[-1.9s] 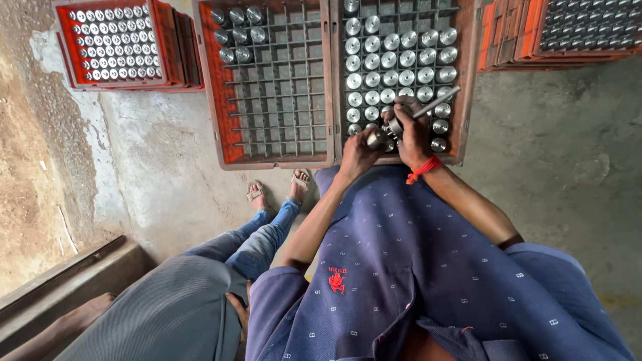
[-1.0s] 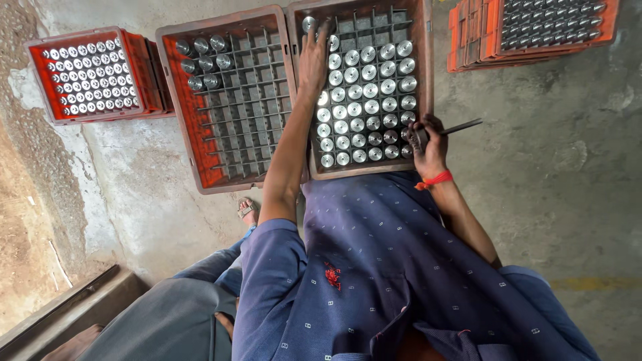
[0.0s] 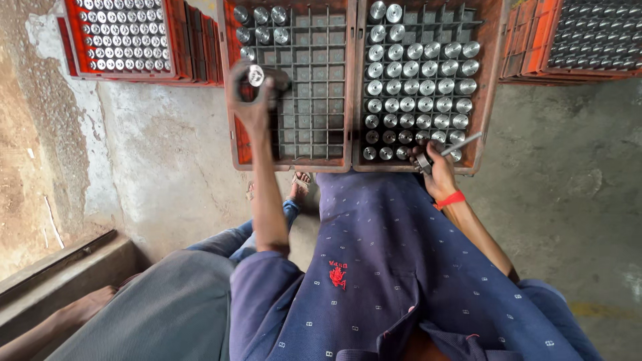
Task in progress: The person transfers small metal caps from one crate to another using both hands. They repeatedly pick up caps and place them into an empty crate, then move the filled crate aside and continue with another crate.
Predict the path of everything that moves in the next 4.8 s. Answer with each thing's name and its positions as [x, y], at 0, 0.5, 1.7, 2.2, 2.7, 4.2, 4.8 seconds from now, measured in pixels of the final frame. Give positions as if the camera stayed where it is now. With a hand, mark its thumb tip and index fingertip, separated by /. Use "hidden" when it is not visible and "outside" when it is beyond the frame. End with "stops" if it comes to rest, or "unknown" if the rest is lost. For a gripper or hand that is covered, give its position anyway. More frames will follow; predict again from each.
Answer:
metal gauge tool with long rod: [437, 154] [418, 132] [468, 150] [444, 153] [424, 126] [465, 150] [432, 150]
cylindrical metal cap: [255, 77] [395, 150] [417, 30] stops
cylindrical metal cap: [247, 54] [247, 54] [247, 54] [237, 59] [378, 142] [413, 8] [413, 8]
cylindrical metal cap: [281, 35] [281, 35] [281, 35] [281, 35] [281, 35] [281, 35] [282, 81]
left hand: [275, 76]/[254, 62] [397, 161]/[394, 140] [304, 46]/[297, 29] [252, 49]/[232, 41] [388, 149]/[385, 135] [291, 33]/[270, 16] [303, 77]/[295, 68]
right hand: [428, 143]/[424, 144] [406, 120]/[407, 116] [487, 135]/[470, 136] [442, 139]/[432, 143] [412, 114]/[409, 112] [470, 129]/[458, 137] [425, 137]/[420, 139]

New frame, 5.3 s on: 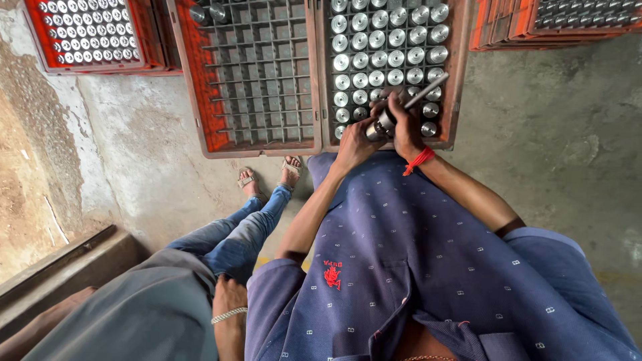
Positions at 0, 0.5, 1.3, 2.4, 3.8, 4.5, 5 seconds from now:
metal gauge tool with long rod: [401, 109] [470, 105] [461, 137] [391, 109] [465, 133] [416, 128] [391, 120]
cylindrical metal cap: [375, 130] [371, 80] outside stops
cylindrical metal cap: [218, 13] [218, 13] [217, 11] [366, 133] hidden hidden hidden
cylindrical metal cap: outside outside outside hidden [231, 16] [270, 81] [372, 140]
left hand: [385, 140]/[379, 121] [389, 85]/[373, 59] outside [376, 143]/[367, 122] [241, 9]/outside [292, 74]/[285, 76] [378, 149]/[371, 129]
right hand: [393, 94]/[384, 95] [476, 87]/[465, 84] [467, 120]/[456, 118] [389, 92]/[377, 97] [472, 115]/[456, 114] [415, 110]/[403, 112] [386, 101]/[372, 106]

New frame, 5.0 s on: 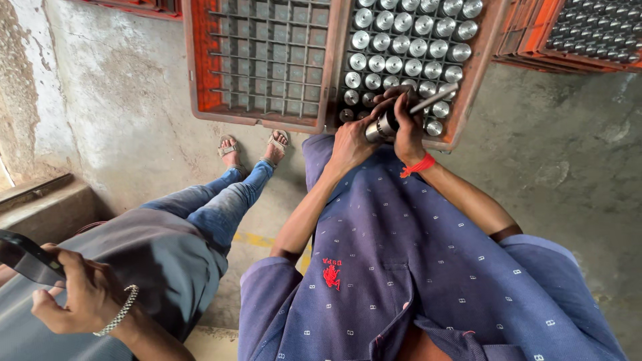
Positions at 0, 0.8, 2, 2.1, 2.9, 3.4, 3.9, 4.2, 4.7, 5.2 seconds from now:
metal gauge tool with long rod: [405, 113] [486, 132] [423, 141] [419, 130] [426, 110] [471, 132] [461, 138] [441, 137] [415, 119] [418, 120]
cylindrical metal cap: [377, 130] outside outside stops
cylindrical metal cap: outside outside outside outside [393, 124] outside outside stops
cylindrical metal cap: outside outside outside outside outside outside outside outside [281, 46] [382, 132]
left hand: [383, 141]/[379, 119] [441, 1]/outside outside outside [403, 141]/[396, 112] outside outside outside [307, 49]/[300, 45] [391, 142]/[387, 122]
right hand: [405, 92]/[388, 95] [499, 118]/[486, 113] [431, 125]/[420, 122] [423, 115]/[416, 116] [432, 88]/[417, 91] [483, 116]/[472, 113] [474, 121]/[458, 116] [449, 122]/[439, 119] [417, 101]/[407, 100] [420, 99]/[401, 101]

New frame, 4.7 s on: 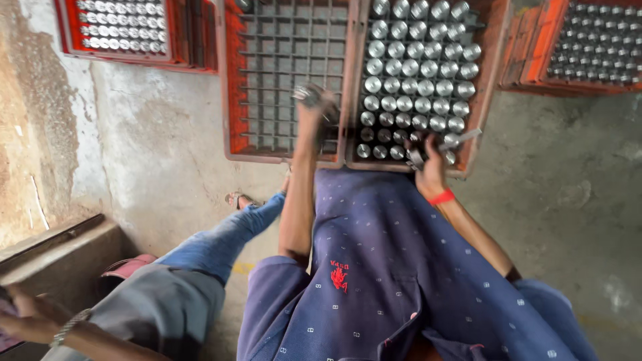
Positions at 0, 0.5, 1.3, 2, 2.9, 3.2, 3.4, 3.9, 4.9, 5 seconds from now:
metal gauge tool with long rod: [431, 152] [435, 154] [496, 173] [469, 187] [429, 135] [437, 146] [452, 144] [515, 171] [402, 190] [396, 187]
brown-orange plastic crate with dividers: [421, 78] [421, 78] [421, 78] [421, 78] [421, 78] [421, 78] [421, 78] [421, 78] [413, 84] [409, 90]
cylindrical metal cap: [305, 95] [400, 165] [458, 41] [479, 34] hidden hidden hidden hidden hidden hidden
cylindrical metal cap: [244, 4] [244, 4] [244, 4] outside [390, 152] [406, 158] [417, 161] [456, 30] hidden hidden
left hand: [329, 97]/[322, 93] [410, 174]/[405, 157] [479, 45]/[493, 8] outside [394, 161]/[388, 143] [413, 167]/[410, 141] [425, 171]/[419, 146] [465, 36]/[463, 4] [365, 168]/[368, 148] [363, 181]/[372, 162]
right hand: [432, 135]/[422, 135] [435, 135]/[418, 137] [511, 160]/[497, 153] [481, 171]/[466, 165] [434, 119]/[417, 119] [438, 127]/[421, 130] [455, 129]/[440, 131] [535, 157]/[521, 150] [401, 171]/[390, 176] [396, 168]/[384, 172]

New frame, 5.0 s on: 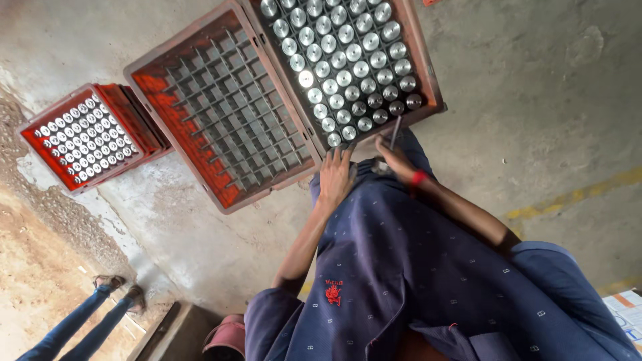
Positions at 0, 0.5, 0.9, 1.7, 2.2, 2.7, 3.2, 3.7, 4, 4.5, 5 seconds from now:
metal gauge tool with long rod: [387, 152] [399, 129] [487, 16] [468, 25] outside outside outside outside outside outside [483, 99]
brown-orange plastic crate with dividers: [343, 62] [347, 52] [398, 53] [386, 87] [441, 75] outside outside outside outside stops
left hand: [354, 166]/[351, 145] [373, 139]/[375, 122] [376, 101]/[340, 95] [335, 110]/[323, 123] [404, 128]/[397, 133] outside/[461, 3] outside outside [532, 80]/[523, 96] [524, 121]/[517, 133] [442, 155]/[424, 122]
right hand: [377, 136]/[370, 145] [382, 112]/[379, 113] [470, 40]/[472, 31] [467, 45]/[465, 37] [510, 21]/[506, 9] outside outside outside outside [529, 7]/outside [474, 110]/[468, 107]

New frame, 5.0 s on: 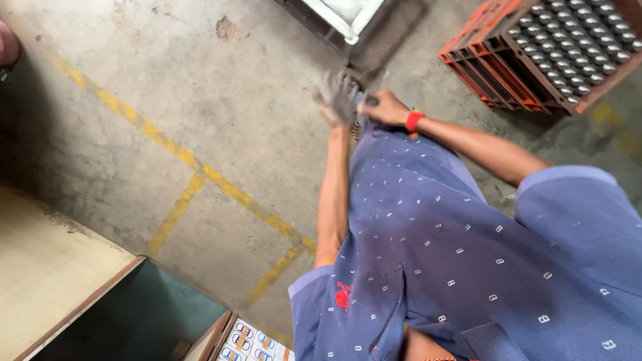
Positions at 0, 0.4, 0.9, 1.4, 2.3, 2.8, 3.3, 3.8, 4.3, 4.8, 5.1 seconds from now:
metal gauge tool with long rod: [371, 100] [308, 58] outside outside [408, 5] outside outside outside outside outside outside
left hand: [299, 79]/[324, 50] [220, 51]/[233, 22] outside outside outside outside [167, 67]/[178, 86] outside outside outside outside
right hand: [358, 98]/[359, 94] [285, 62]/[294, 59] outside outside [391, 3]/[401, 3] outside outside outside outside outside outside

